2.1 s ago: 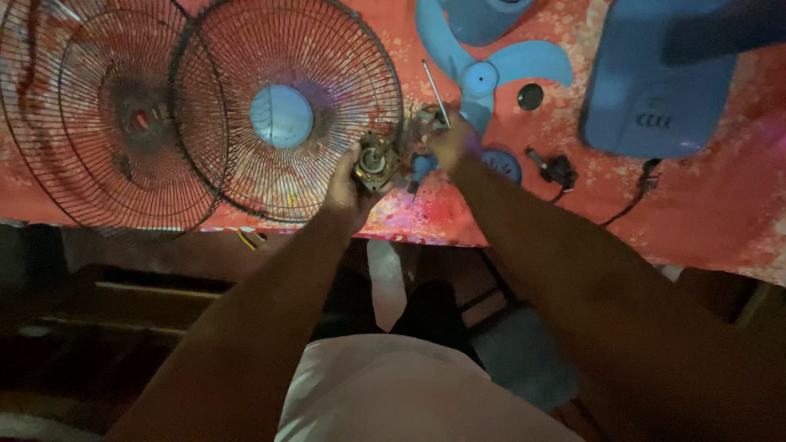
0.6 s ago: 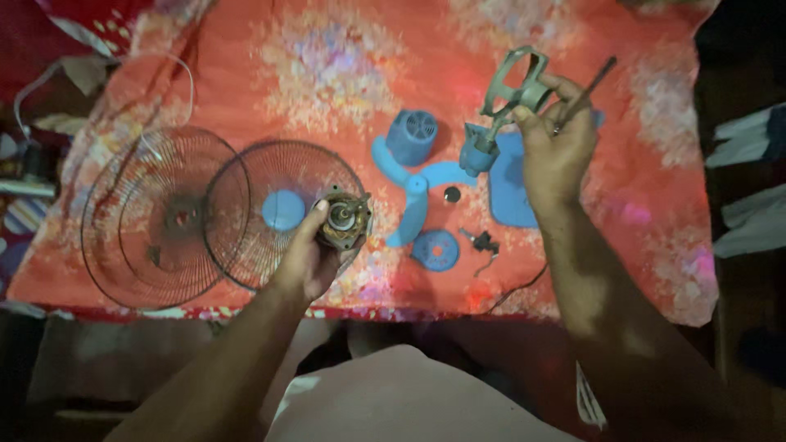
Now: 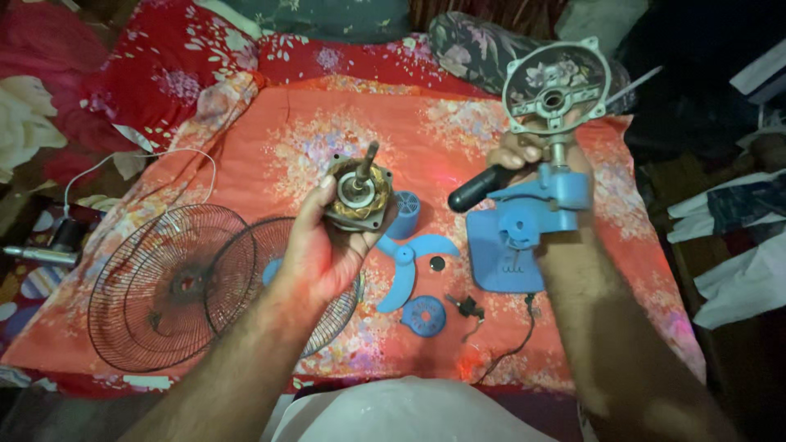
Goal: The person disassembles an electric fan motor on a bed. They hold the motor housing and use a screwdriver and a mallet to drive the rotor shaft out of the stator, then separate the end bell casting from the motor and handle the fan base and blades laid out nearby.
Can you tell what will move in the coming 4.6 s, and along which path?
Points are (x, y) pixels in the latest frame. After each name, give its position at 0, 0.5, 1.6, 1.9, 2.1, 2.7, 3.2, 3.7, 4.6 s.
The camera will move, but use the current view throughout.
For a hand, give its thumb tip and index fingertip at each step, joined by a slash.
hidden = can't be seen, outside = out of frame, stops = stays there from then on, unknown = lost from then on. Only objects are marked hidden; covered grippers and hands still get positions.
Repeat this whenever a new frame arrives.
motor stator with copper windings: (357, 196) (358, 196) (392, 154) (385, 146) (380, 147) (372, 160) (368, 166) (368, 169) (370, 174)
metal end bell with blue bracket: (555, 123) (551, 132) (508, 135) (514, 128) (505, 126) (487, 128) (470, 137) (475, 143) (424, 164)
black-handled screwdriver: (522, 160) (485, 194) (589, 112) (607, 109) (609, 100) (584, 80) (555, 88) (551, 99) (504, 124)
rotor with steel shaft: (359, 188) (358, 186) (411, 141) (409, 132) (403, 136) (394, 148) (388, 155) (390, 160) (395, 157)
left hand: (328, 180)/(354, 165) (319, 179)/(352, 161) (339, 136)/(389, 119) (333, 132)/(377, 115) (330, 134)/(374, 117) (327, 150)/(360, 131) (325, 157)/(360, 140) (325, 160)/(359, 145) (332, 163)/(365, 146)
right hand: (581, 102)/(556, 134) (562, 104)/(540, 148) (549, 99)/(527, 84) (537, 90)/(545, 67) (528, 103)/(543, 61) (509, 91)/(504, 63) (485, 111)/(485, 78) (490, 110)/(483, 84) (440, 147)/(439, 112)

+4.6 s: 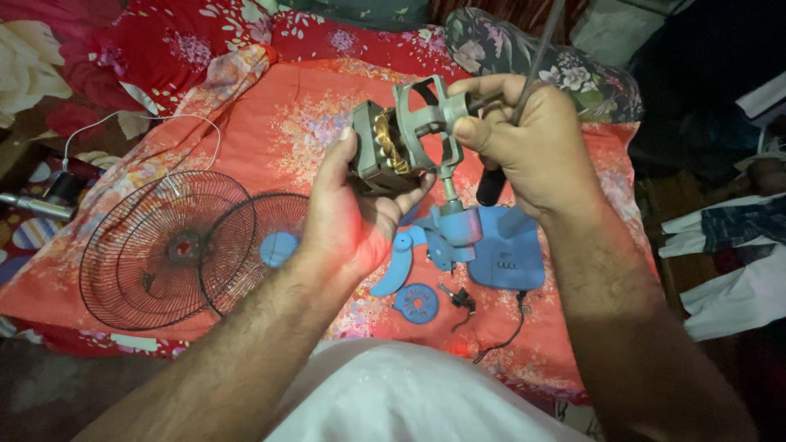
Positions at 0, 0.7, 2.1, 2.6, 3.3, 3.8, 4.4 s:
metal end bell with blue bracket: (436, 142) (429, 153) (437, 134) (455, 142) (437, 149) (425, 149) (426, 157)
black-handled screwdriver: (519, 108) (511, 120) (506, 130) (501, 119) (483, 128) (473, 121) (490, 130)
rotor with steel shaft: (408, 134) (411, 141) (393, 141) (402, 135) (402, 140) stops
left hand: (344, 133)/(379, 120) (346, 140)/(378, 127) (346, 140)/(379, 128) (358, 134)/(359, 127) (360, 135)/(357, 132) (362, 139)/(356, 133) (367, 141)/(356, 133)
right hand: (454, 126)/(456, 92) (442, 144)/(446, 102) (440, 154)/(441, 111) (471, 138)/(456, 143) (449, 146)/(441, 148) (444, 120)/(445, 145) (438, 121)/(445, 131)

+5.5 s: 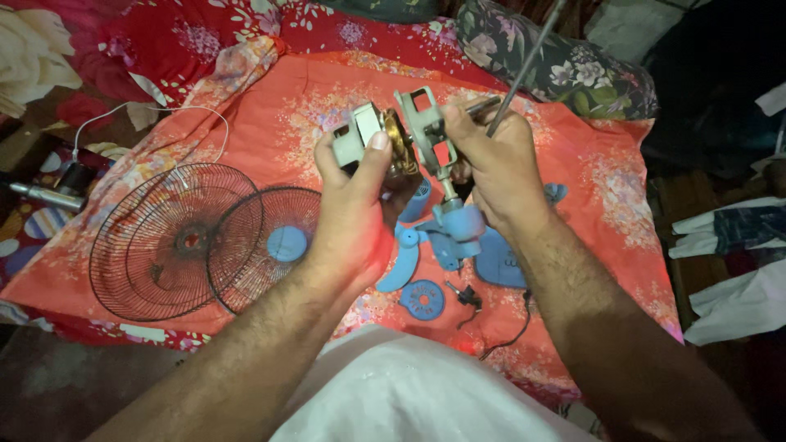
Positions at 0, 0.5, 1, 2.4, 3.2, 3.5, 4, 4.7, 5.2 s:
motor stator with copper windings: (373, 141) (378, 127) (393, 110) (383, 122) (390, 118) (394, 111) (385, 111) (383, 137) (383, 140)
metal end bell with blue bracket: (435, 150) (444, 141) (454, 132) (444, 135) (456, 139) (462, 127) (455, 122) (439, 126) (438, 130)
black-handled screwdriver: (495, 125) (502, 124) (516, 117) (515, 116) (519, 135) (528, 124) (519, 116) (538, 120) (556, 114)
rotor with steel shaft: (409, 133) (416, 126) (438, 109) (420, 122) (432, 121) (439, 111) (425, 108) (417, 119) (421, 123)
left hand: (379, 140)/(356, 126) (371, 129)/(357, 110) (406, 131)/(366, 82) (380, 124)/(361, 96) (410, 138)/(374, 75) (422, 135)/(371, 69) (395, 123)/(362, 68) (365, 117)/(395, 107) (373, 122)/(398, 104)
right hand: (453, 109)/(446, 122) (472, 101)/(451, 118) (499, 97)/(466, 106) (476, 102)/(465, 89) (497, 111)/(477, 118) (501, 91)/(469, 122) (484, 94)/(468, 76) (482, 109)/(481, 88) (508, 86)/(502, 74)

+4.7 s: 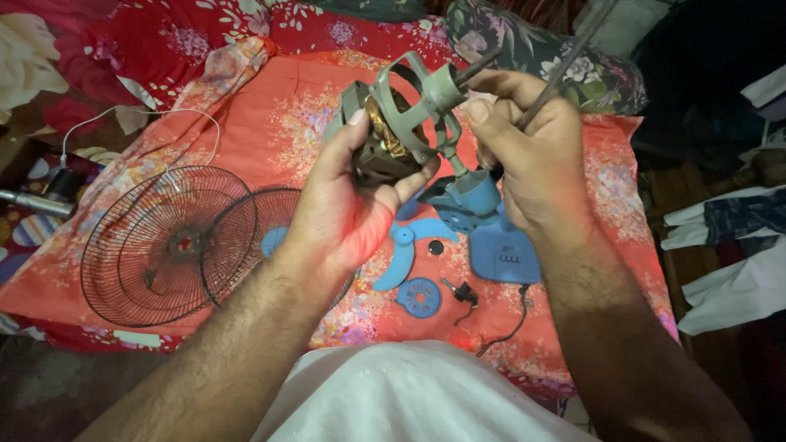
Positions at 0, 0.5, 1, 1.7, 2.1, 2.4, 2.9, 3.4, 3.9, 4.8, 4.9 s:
motor stator with copper windings: (375, 135) (374, 138) (378, 135) (379, 137) (377, 129) (366, 119) (368, 124) (368, 129) (377, 130) (366, 158) (364, 162)
metal end bell with blue bracket: (430, 123) (429, 127) (433, 121) (438, 127) (448, 122) (482, 112) (504, 140) (510, 152) (508, 157) (490, 169) (494, 168)
black-handled screwdriver: (528, 115) (545, 108) (506, 125) (485, 127) (492, 127) (521, 124) (539, 119) (550, 108) (551, 116) (537, 132) (543, 136)
rotor with steel shaft: (408, 117) (412, 121) (412, 123) (418, 130) (411, 129) (422, 124) (456, 112) (504, 112) (500, 116) (476, 127) (475, 127)
left hand: (356, 115)/(386, 105) (364, 120)/(388, 102) (366, 117)/(386, 102) (375, 130)/(385, 114) (383, 129)/(363, 102) (370, 119)/(348, 89) (368, 123)/(356, 104) (355, 121)/(362, 98) (321, 106)/(379, 93) (324, 133)/(364, 131) (322, 136)/(361, 135)
right hand: (472, 105)/(471, 84) (497, 81)/(491, 70) (452, 142)/(465, 96) (418, 166)/(437, 116) (429, 149)/(438, 116) (458, 135)/(470, 124) (516, 117)/(496, 143) (571, 121)/(491, 143) (563, 129)/(485, 138) (537, 136)/(475, 159) (533, 141)/(484, 161)

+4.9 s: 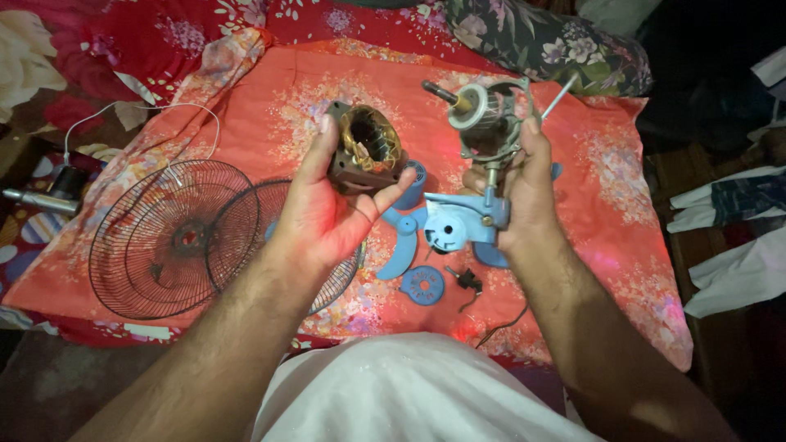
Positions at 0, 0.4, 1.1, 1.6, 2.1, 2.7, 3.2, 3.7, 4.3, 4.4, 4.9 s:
motor stator with copper windings: (364, 147) (369, 155) (370, 154) (404, 167) (416, 159) (421, 163) (415, 165) (414, 161) (372, 160) (361, 168) (331, 240)
metal end bell with blue bracket: (495, 150) (511, 137) (511, 127) (510, 119) (505, 124) (495, 129) (483, 129) (479, 129) (491, 174) (489, 180) (464, 233)
black-handled screwdriver: (544, 115) (561, 124) (561, 126) (560, 117) (557, 110) (539, 113) (524, 110) (519, 119) (527, 162) (525, 172) (490, 218)
rotor with steel shaft: (475, 109) (474, 107) (458, 113) (464, 102) (448, 101) (444, 108) (434, 113) (434, 110) (461, 144) (462, 154) (441, 207)
left hand: (320, 121)/(359, 120) (325, 130)/(368, 128) (319, 132)/(374, 120) (371, 169)/(416, 95) (417, 163)/(425, 84) (437, 194)/(429, 102) (438, 198)/(424, 111) (433, 200)/(424, 106) (339, 140)/(367, 123) (320, 147)/(365, 143) (311, 228)/(335, 228)
right hand: (534, 120)/(485, 143) (531, 130)/(511, 150) (492, 144)/(507, 135) (514, 121)/(502, 124) (542, 99)/(502, 77) (531, 102)/(494, 120) (515, 103)/(476, 106) (512, 109)/(469, 128) (523, 148)/(495, 178) (521, 157)/(486, 172) (477, 214)/(459, 224)

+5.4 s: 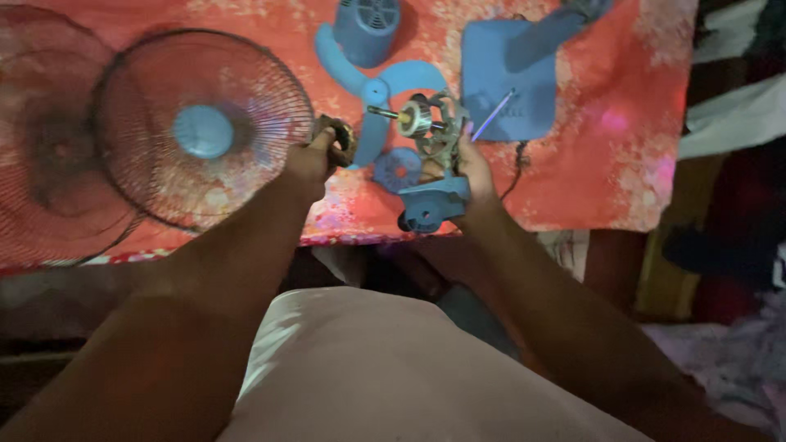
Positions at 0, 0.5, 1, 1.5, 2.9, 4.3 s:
motor stator with copper windings: (334, 140) (334, 140) (334, 142) (336, 143) hidden (342, 190)
metal end bell with blue bracket: (441, 150) (454, 170) (447, 177) (445, 170) outside outside
black-handled screwdriver: (476, 135) (488, 155) (479, 165) (481, 159) outside (497, 42)
rotor with steel shaft: (415, 119) (426, 141) (417, 151) (415, 146) outside outside
left hand: (332, 128)/(336, 139) (332, 122)/(326, 133) (343, 135)/(337, 151) (336, 110)/(335, 123) unknown
right hand: (467, 129)/(438, 146) (485, 146)/(451, 159) (472, 155)/(448, 169) (476, 151)/(451, 176) outside (485, 16)/(459, 39)

